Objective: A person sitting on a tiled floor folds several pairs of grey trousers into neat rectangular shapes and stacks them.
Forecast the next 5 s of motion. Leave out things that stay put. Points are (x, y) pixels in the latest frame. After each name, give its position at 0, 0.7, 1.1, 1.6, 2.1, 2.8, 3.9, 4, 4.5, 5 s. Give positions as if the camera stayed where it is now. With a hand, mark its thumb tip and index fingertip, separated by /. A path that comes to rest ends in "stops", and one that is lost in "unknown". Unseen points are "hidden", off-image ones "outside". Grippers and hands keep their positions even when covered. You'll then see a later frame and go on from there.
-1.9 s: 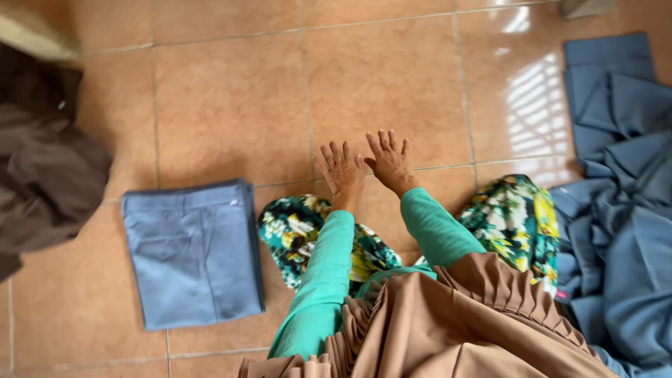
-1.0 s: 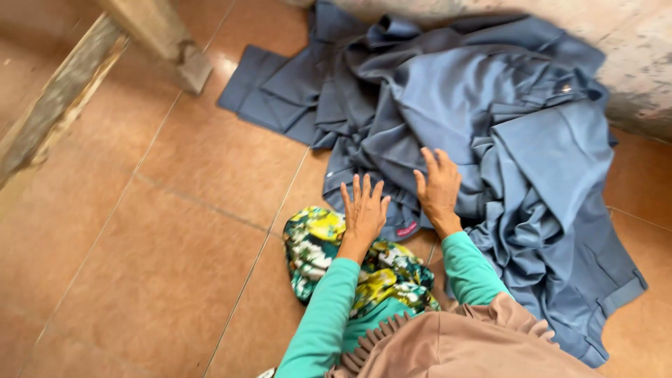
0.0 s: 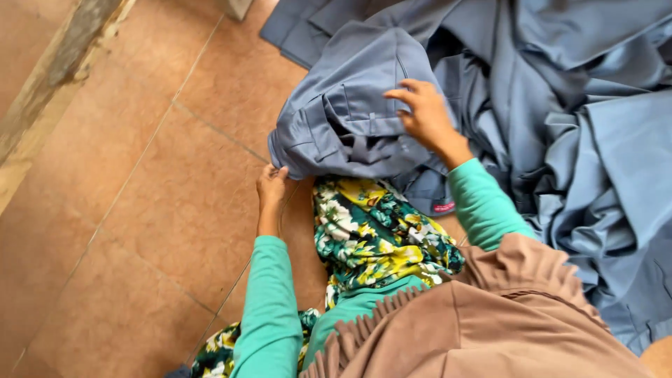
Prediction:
grey-blue trousers with flap pocket: (362, 94) (351, 94) (349, 92) (324, 113) (315, 131) (304, 147) (313, 161) (314, 165) (310, 166) (308, 164)
left hand: (288, 167)/(280, 164) (372, 175)/(365, 170) (325, 184)/(320, 174) (236, 274)/(235, 278) (264, 295)/(262, 299) (248, 310)/(229, 312) (214, 317)/(218, 317) (214, 319)/(217, 319) (214, 323)/(213, 327) (226, 318)/(235, 320)
right hand: (398, 114)/(386, 96) (403, 111)/(391, 102) (362, 114)/(351, 101) (268, 234)/(257, 233) (283, 287)/(265, 273) (247, 291)/(248, 299) (293, 177)/(285, 177) (290, 178)/(285, 178) (292, 192)/(296, 191) (301, 200)/(300, 193)

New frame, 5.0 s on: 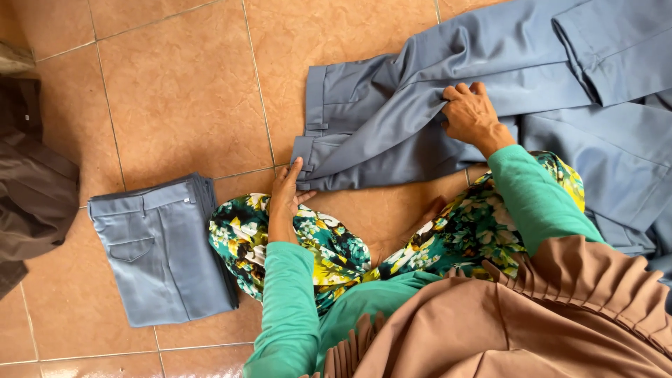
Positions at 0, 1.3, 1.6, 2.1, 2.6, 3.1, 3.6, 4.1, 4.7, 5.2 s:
grey-blue trousers with flap pocket: (452, 94) (388, 116) (392, 111) (326, 109) (295, 106) (294, 99) (293, 87) (294, 73) (301, 109) (307, 96)
left hand: (300, 157)/(297, 163) (210, 170)/(192, 175) (327, 146)/(357, 167) (195, 136)/(213, 146) (283, 145)/(285, 127) (297, 130)/(292, 105) (297, 110)/(293, 96) (232, 98)/(238, 89) (237, 170)/(243, 166) (270, 113)/(279, 122)
right hand: (445, 124)/(451, 116) (376, 161)/(377, 159) (357, 147)/(355, 139) (410, 153)/(400, 141) (444, 96)/(435, 65) (450, 114)/(450, 98) (473, 92)/(461, 80) (510, 74)/(508, 76) (482, 151)/(472, 141) (443, 114)/(463, 93)

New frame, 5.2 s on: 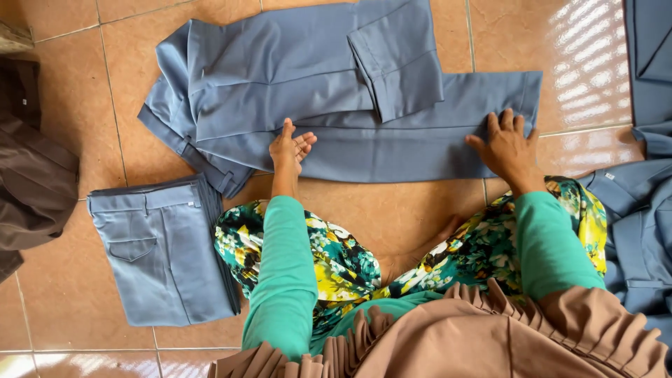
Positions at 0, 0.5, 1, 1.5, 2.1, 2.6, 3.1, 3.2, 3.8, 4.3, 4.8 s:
grey-blue trousers with flap pocket: (326, 105) (322, 100) (335, 112) (343, 119) (345, 121) (346, 125) (429, 112) (442, 114) (394, 123) (373, 121) (429, 126)
left hand: (285, 120)/(293, 129) (261, 108)/(267, 117) (224, 146)/(232, 136) (273, 141)/(261, 157) (277, 158)/(270, 162) (297, 171)/(287, 181) (420, 166)/(419, 142) (454, 170)/(455, 143) (369, 139)/(376, 125) (362, 155)/(352, 135) (418, 175)/(423, 148)
right hand: (470, 136)/(493, 115) (384, 104)/(384, 83) (533, 107)/(527, 94) (524, 121)/(528, 119) (534, 136)/(538, 126) (496, 139)/(522, 132) outside outside (418, 133)/(427, 80) (508, 138)/(534, 122) (572, 113)/(590, 47)

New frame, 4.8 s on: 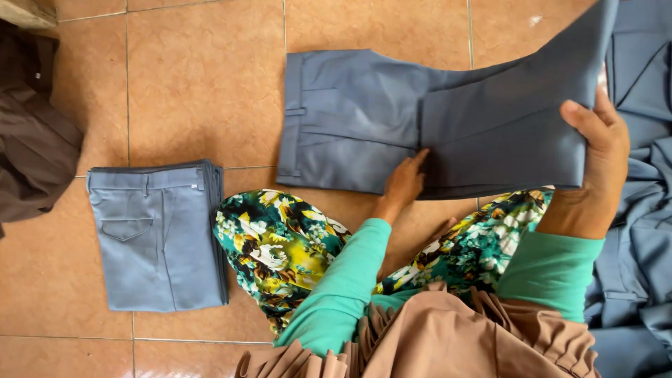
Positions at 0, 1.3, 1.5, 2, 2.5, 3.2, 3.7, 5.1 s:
grey-blue trousers with flap pocket: (436, 126) (372, 147) (361, 158) (375, 130) (398, 125) (399, 135) (401, 138) (412, 120)
left hand: (418, 177)/(425, 151) (339, 186)/(320, 186) (324, 190)/(327, 187) (350, 111)/(352, 85) (336, 177)/(323, 169) (331, 187)/(330, 188) (330, 133)/(321, 137) (341, 171)/(328, 165)
right hand: (569, 113)/(587, 61) (402, 218)/(415, 170) (411, 216)/(409, 172) (408, 191)/(409, 179) (436, 182)/(456, 165) (456, 181)/(460, 177) (455, 170)/(465, 168) (448, 177)/(456, 174)

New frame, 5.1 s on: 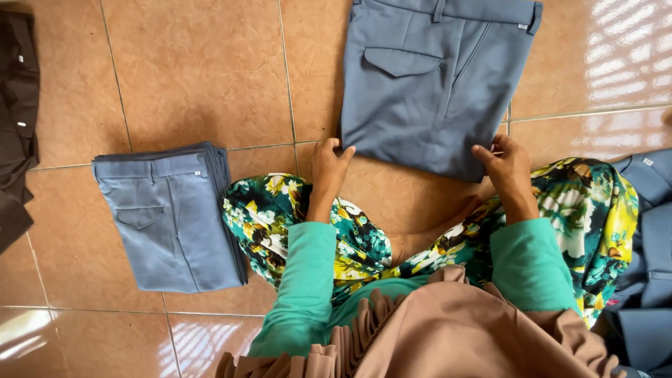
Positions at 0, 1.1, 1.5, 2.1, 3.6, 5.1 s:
grey-blue trousers with flap pocket: (433, 86) (431, 87) (422, 91) (407, 94) (397, 113) (191, 245)
left hand: (354, 149)/(339, 143) (330, 133)/(336, 139) (365, 155)/(368, 176) (367, 143)/(350, 152) (323, 154)/(330, 146) (182, 317)/(167, 331)
right hand: (475, 150)/(484, 145) (492, 162)/(514, 137) (439, 181)/(464, 162) (470, 57)/(484, 45) (478, 82)/(476, 81) (179, 188)/(165, 175)

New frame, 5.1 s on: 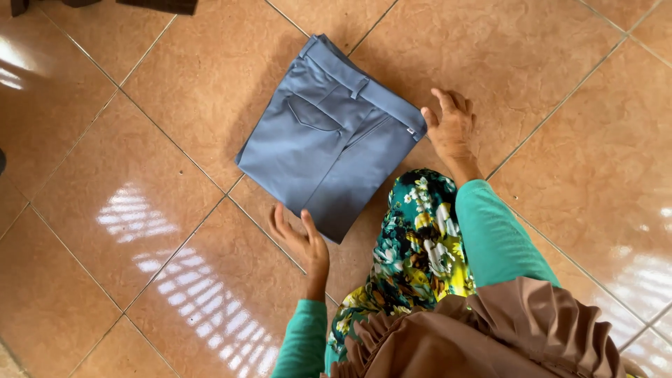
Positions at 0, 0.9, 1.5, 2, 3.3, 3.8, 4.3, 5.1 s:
left hand: (311, 207)/(283, 202) (425, 139)/(410, 114) (565, 205)/(559, 174) outside outside outside outside outside
right hand: (423, 111)/(432, 91) (438, 147)/(458, 119) (572, 221)/(610, 205) outside outside unknown

